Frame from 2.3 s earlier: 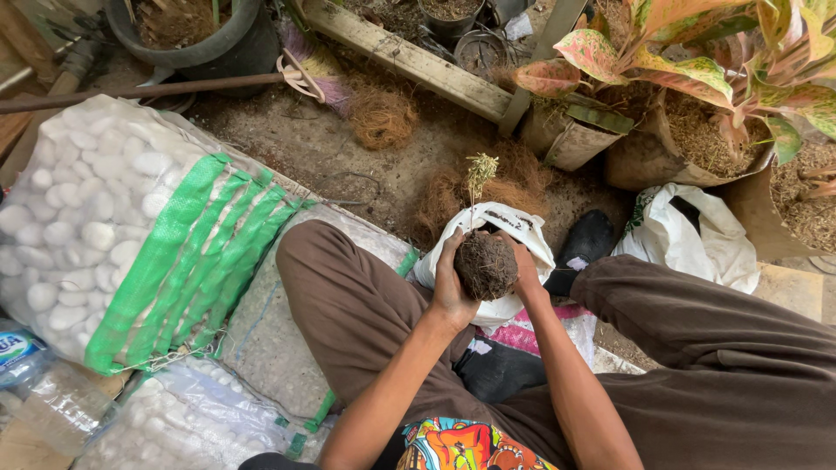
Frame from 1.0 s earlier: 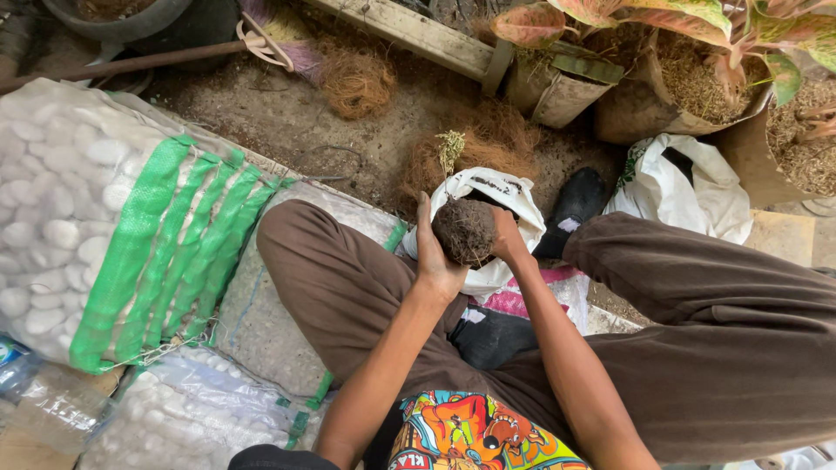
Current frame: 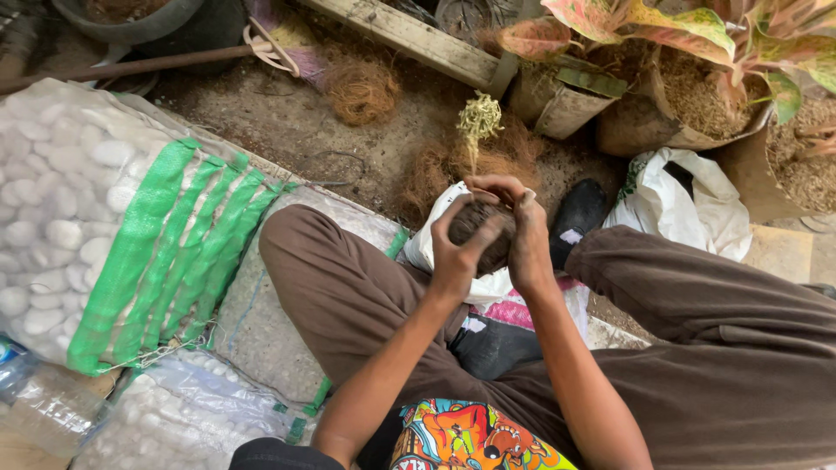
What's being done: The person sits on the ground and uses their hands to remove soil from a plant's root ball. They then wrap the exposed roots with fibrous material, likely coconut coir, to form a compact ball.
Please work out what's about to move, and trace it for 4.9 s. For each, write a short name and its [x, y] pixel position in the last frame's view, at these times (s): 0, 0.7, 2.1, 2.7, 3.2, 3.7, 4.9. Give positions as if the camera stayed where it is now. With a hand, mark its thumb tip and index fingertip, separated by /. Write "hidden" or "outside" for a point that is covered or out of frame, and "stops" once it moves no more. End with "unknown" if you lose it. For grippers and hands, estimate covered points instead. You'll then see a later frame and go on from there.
small plant with soil root ball: [481, 232] [486, 233] [546, 256] [537, 265] [532, 240] [542, 238] [465, 225]
left hand: [496, 223]/[495, 209] [495, 218]/[497, 209] [534, 231]/[562, 218] [542, 265]/[554, 252] [488, 212]/[518, 216] [514, 226]/[540, 194] [460, 214]/[456, 188]
right hand: [532, 198]/[480, 187] [541, 220]/[507, 185] [589, 247]/[581, 227] [582, 258]/[573, 236] [590, 264]/[566, 219] [580, 225]/[561, 207] [495, 220]/[495, 212]

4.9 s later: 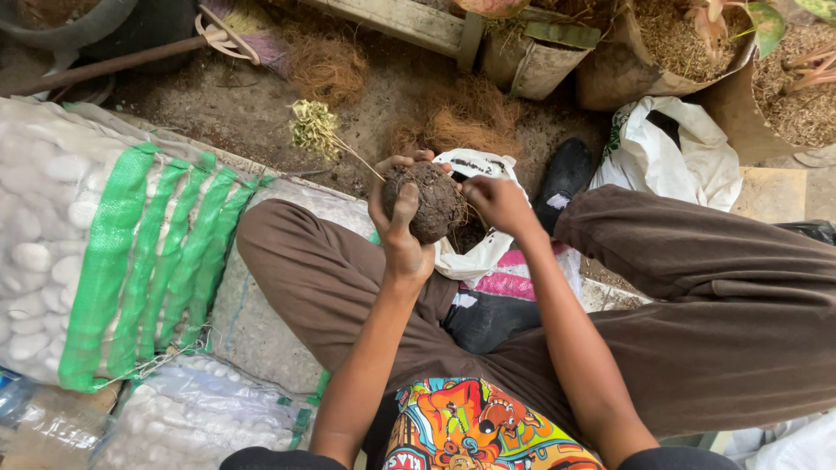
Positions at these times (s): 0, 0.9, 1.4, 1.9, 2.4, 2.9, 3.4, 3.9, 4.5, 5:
small plant with soil root ball: [423, 201] [437, 210] [440, 216] [438, 229] [427, 200] [416, 190] [427, 192] [434, 193] stops
left hand: [415, 190]/[410, 163] [380, 174]/[437, 170] [396, 182]/[441, 174] [408, 212]/[440, 191] [380, 168]/[429, 162] [362, 158]/[431, 146] [386, 164]/[429, 148] [396, 161]/[428, 153] [395, 160]/[446, 156] [403, 159]/[452, 161]
right hand: [468, 190]/[468, 182] [462, 207]/[463, 191] [467, 210]/[463, 193] [461, 204]/[455, 192] [473, 180]/[464, 166] [467, 207]/[467, 174] [465, 212]/[464, 192] [475, 215]/[472, 200] [475, 219]/[460, 202] [482, 225]/[469, 209]

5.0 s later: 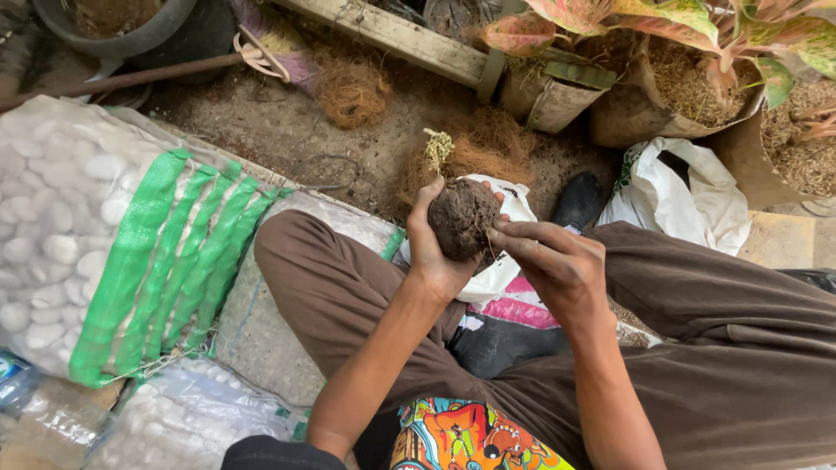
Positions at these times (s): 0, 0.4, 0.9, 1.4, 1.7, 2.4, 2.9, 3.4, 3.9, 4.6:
small plant with soil root ball: [464, 218] [459, 215] [471, 223] [515, 259] [514, 266] [514, 275] [513, 267] [518, 266] [505, 285] [487, 256]
left hand: [435, 179]/[482, 184] [432, 182]/[463, 179] [445, 188]/[474, 181] [500, 235]/[511, 217] [508, 246]/[514, 233] [497, 236]/[514, 219] [504, 252]/[509, 234] [516, 268]/[519, 244] [515, 284]/[512, 258] [497, 254]/[494, 236]
right hand: [507, 246]/[497, 230] [503, 249]/[492, 231] [514, 247]/[521, 220] [580, 259]/[515, 221] [550, 259]/[513, 235] [559, 244]/[517, 245] [551, 255]/[521, 245] [580, 253]/[537, 229] [542, 261]/[520, 256] [519, 206]/[493, 211]

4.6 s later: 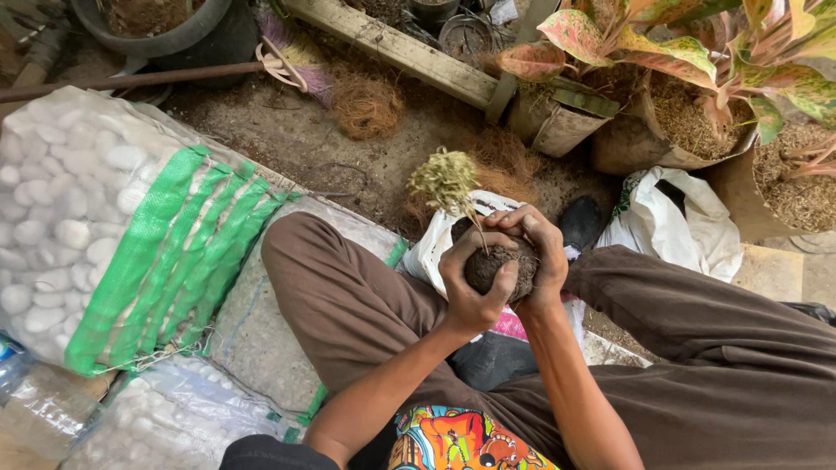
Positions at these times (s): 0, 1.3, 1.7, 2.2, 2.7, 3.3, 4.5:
small plant with soil root ball: [502, 266] [519, 253] [522, 258] [504, 233] [502, 240] [526, 275] [446, 237]
left hand: [513, 264]/[511, 247] [533, 259]/[534, 235] [527, 250]/[542, 235] [513, 232]/[500, 208] [510, 232]/[510, 209] [545, 305]/[536, 253] [420, 210]/[436, 209]
right hand: [535, 220]/[508, 224] [564, 221]/[530, 218] [555, 224]/[537, 221] [587, 227]/[539, 197] [572, 225]/[517, 208] [570, 240]/[532, 226] [502, 176]/[504, 172]

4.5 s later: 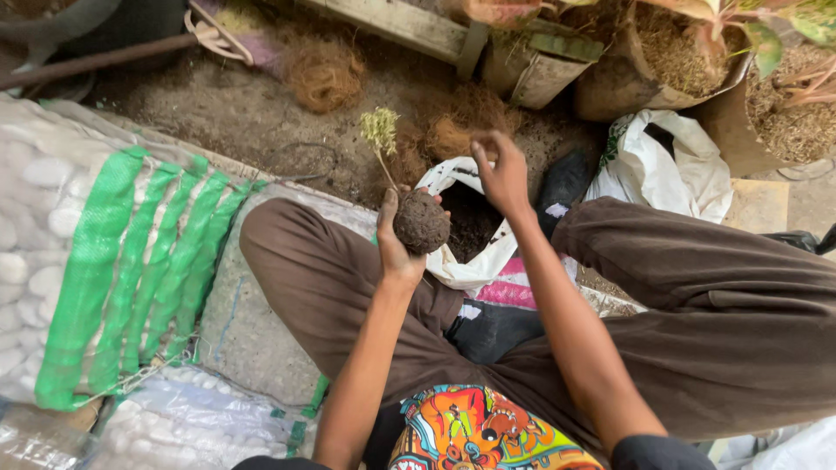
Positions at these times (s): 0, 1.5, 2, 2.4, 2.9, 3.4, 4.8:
small plant with soil root ball: [421, 221] [410, 229] [419, 161] [442, 177] [414, 182] [415, 167] [427, 214]
bunch of brown coconut coir: [460, 134] [487, 178] [496, 167] [504, 158] [515, 145] [507, 61] [462, 181]
left hand: [389, 195]/[407, 191] [371, 201]/[400, 194] [364, 145]/[402, 121] [411, 157]/[443, 132] [404, 148]/[416, 145] [402, 136]/[411, 132] [399, 188]/[420, 178]
right hand: [474, 145]/[476, 139] [528, 127]/[513, 97] unknown

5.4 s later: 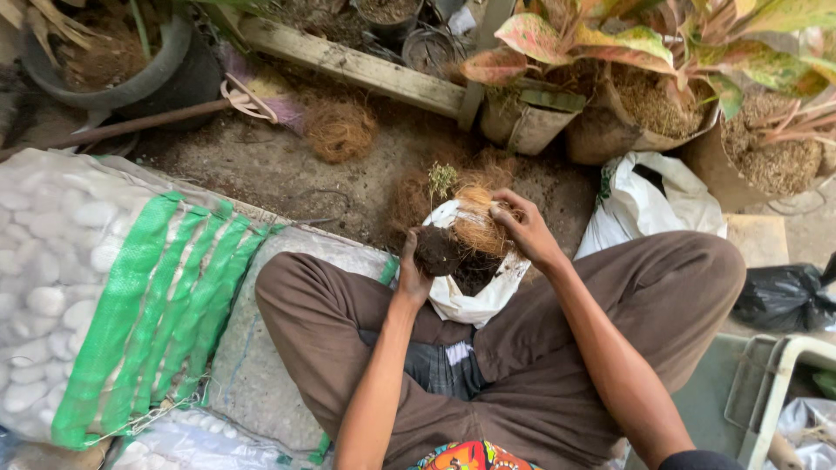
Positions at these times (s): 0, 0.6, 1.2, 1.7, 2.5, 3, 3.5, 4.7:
bunch of brown coconut coir: [479, 222] [458, 244] [449, 249] [449, 247] [431, 243] [433, 247] [435, 248] [443, 248]
left hand: [410, 235]/[428, 229] [442, 243]/[432, 216] [435, 241]/[436, 213] [425, 236]/[443, 217] [415, 239]/[431, 223] [405, 241]/[426, 226] [402, 241]/[429, 221] [425, 249]/[430, 224]
right hand: [495, 211]/[493, 213] [465, 242]/[466, 220] [445, 275]/[434, 227] [452, 276]/[438, 232] [454, 276]/[444, 222] [461, 272]/[455, 224] [470, 244]/[459, 219] [471, 240]/[467, 215]

